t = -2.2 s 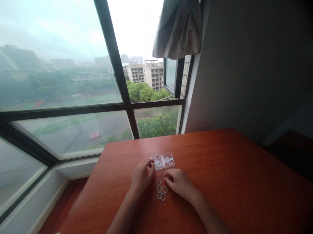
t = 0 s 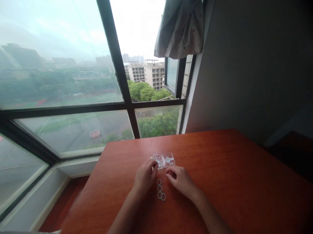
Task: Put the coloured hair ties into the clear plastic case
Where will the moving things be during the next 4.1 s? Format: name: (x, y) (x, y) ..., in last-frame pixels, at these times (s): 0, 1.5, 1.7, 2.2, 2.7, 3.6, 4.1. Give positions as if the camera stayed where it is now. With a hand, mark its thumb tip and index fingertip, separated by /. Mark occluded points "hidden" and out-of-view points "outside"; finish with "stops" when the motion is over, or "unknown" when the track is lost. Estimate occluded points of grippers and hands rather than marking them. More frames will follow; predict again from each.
pale green hair tie: (159, 182) (162, 179) (162, 170) (158, 166) hidden hidden hidden
pale green hair tie: (160, 189) (160, 189) (160, 189) (160, 189) (160, 189) (162, 189) (163, 169)
left hand: (156, 166)/(158, 168) (155, 165)/(156, 166) (160, 170)/(162, 172) (157, 168)/(159, 169) (154, 165)/(155, 166) (151, 163)/(152, 164) (160, 168)/(161, 172)
right hand: (169, 174)/(166, 176) (164, 179)/(164, 181) (165, 174)/(164, 175) (166, 173)/(165, 174) (164, 182)/(162, 182) (163, 189)/(163, 188) (166, 171)/(166, 174)

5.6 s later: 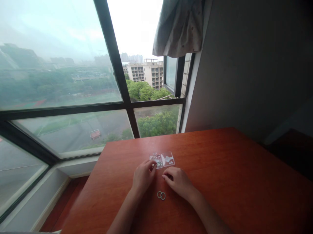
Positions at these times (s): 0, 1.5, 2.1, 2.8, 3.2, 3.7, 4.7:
pale green hair tie: (159, 194) (163, 180) stops
pale green hair tie: (163, 196) (164, 182) (166, 183) (167, 179) (165, 170) (157, 163) hidden
left hand: (155, 167)/(156, 167) (152, 164)/(154, 166) (152, 164)/(154, 165) (159, 169)/(161, 170) (162, 173)/(163, 174) (156, 162)/(157, 163) (150, 160)/(150, 160)
right hand: (164, 176)/(164, 179) (166, 180)/(164, 182) (168, 181)/(169, 182) (169, 179)/(168, 181) (167, 172)/(167, 174) (167, 176)/(167, 178) (166, 179)/(167, 179)

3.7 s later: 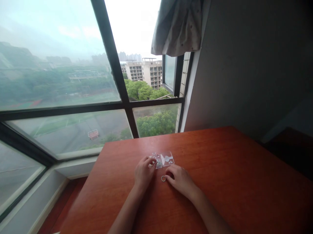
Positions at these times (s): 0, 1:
left hand: (155, 162)/(157, 163) (149, 160)/(150, 160)

